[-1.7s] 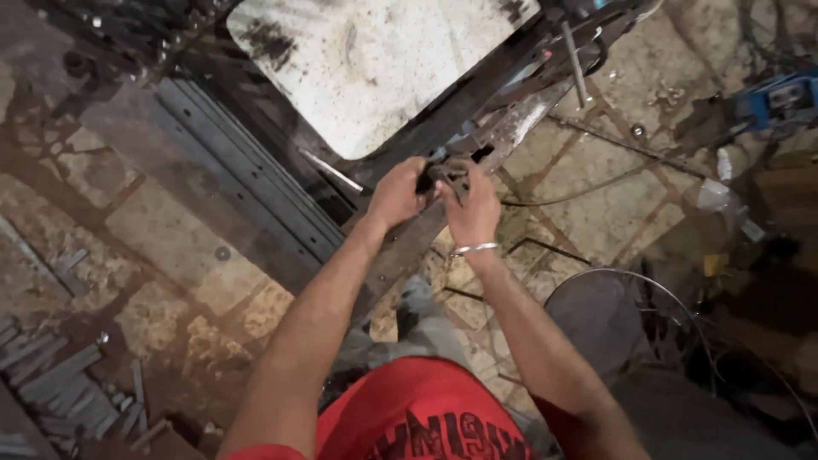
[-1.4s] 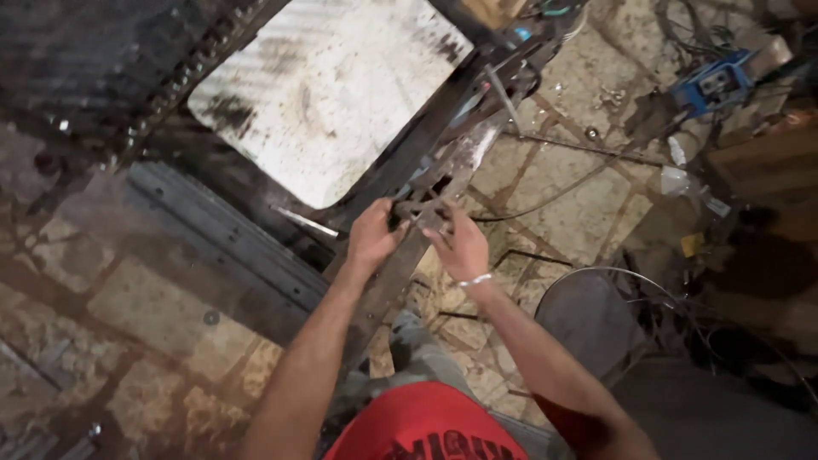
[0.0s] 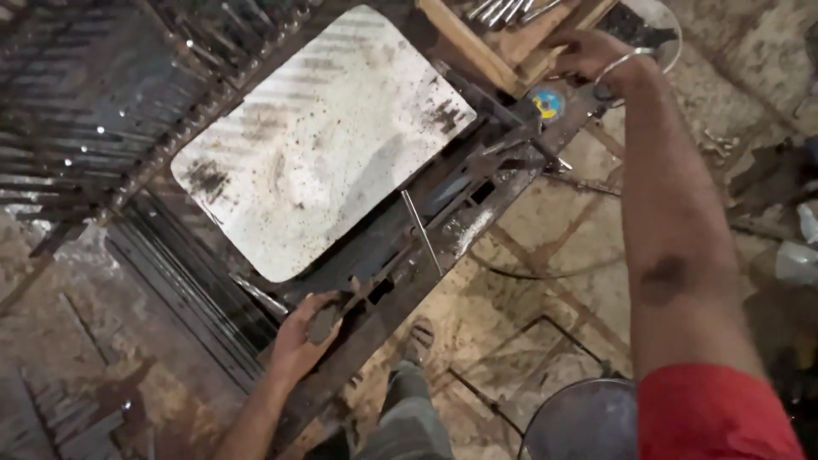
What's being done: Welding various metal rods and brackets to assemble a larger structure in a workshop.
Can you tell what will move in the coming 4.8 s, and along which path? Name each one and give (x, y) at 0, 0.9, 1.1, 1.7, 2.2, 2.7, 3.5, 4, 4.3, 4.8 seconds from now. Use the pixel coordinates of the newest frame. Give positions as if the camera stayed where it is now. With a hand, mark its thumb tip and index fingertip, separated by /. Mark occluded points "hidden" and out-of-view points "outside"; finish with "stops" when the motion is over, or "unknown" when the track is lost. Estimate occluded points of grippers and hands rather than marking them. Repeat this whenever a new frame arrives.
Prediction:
welding torch: (611, 49) (656, 125) (632, 325) outside outside outside (294, 446) (302, 403) (307, 391) (312, 383)
small dark metal bracket: (327, 317) (328, 321) (335, 320) (349, 318) (364, 305) (363, 308) (351, 314) (364, 318) stops
left hand: (338, 326)/(334, 297) (339, 326)/(335, 300) (336, 338)/(334, 305) (348, 349)/(336, 322) (356, 339)/(354, 308) (337, 316)/(348, 307) (329, 330)/(341, 314) (339, 341)/(341, 302) stops
right hand: (555, 82)/(543, 66) (631, 173)/(651, 152) (594, 337)/(587, 331) outside outside outside outside (279, 430)/(311, 424) (282, 414)/(316, 412) (290, 407)/(317, 409)

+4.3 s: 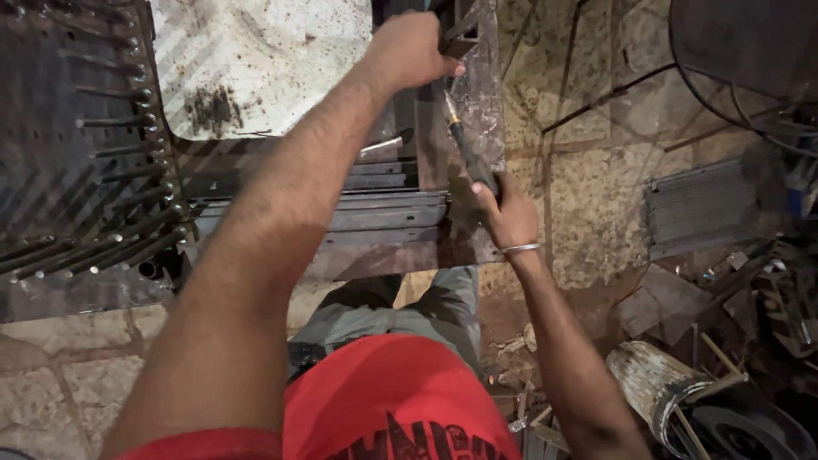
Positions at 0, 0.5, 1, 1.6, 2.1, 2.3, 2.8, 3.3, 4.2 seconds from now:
welding torch: (473, 161) (470, 152) (467, 150) (467, 152) (471, 151) (509, 153) (552, 226) (407, 212) (357, 148)
small dark metal bracket: (458, 45) (455, 45) (454, 44) (456, 42) (458, 39) (456, 41) (449, 51) (447, 66) (447, 66)
left hand: (460, 74)/(432, 51) (457, 75)/(428, 52) (458, 75)/(426, 55) (460, 76)/(427, 60) (459, 76)/(428, 58) (459, 74)/(437, 49) (446, 93)/(417, 79) (429, 230)/(435, 258) (346, 126)/(359, 168)
right hand: (475, 187)/(495, 174) (474, 178)/(493, 172) (470, 176)/(490, 171) (472, 174)/(482, 176) (477, 172)/(486, 169) (510, 177)/(508, 178) (554, 257)/(551, 255) (435, 253)/(451, 225) (336, 191)/(373, 161)

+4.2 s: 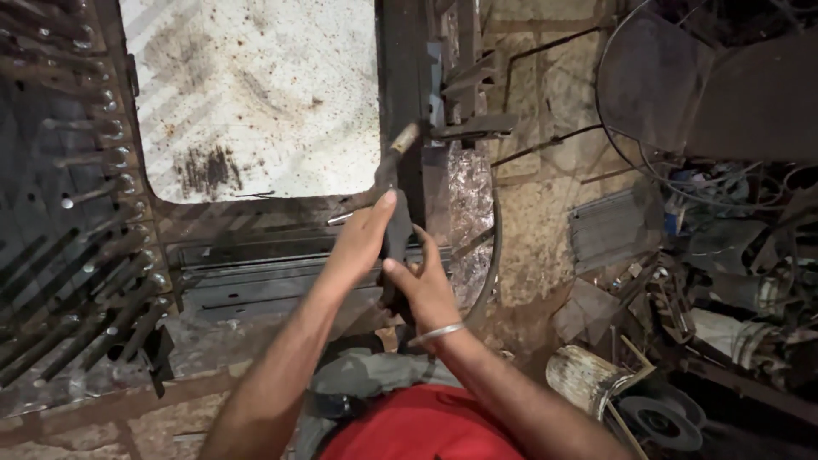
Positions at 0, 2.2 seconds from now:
welding torch: (397, 220) (448, 347)
left hand: (389, 201)/(391, 234) (475, 355)/(475, 338)
right hand: (388, 265)/(410, 230) outside

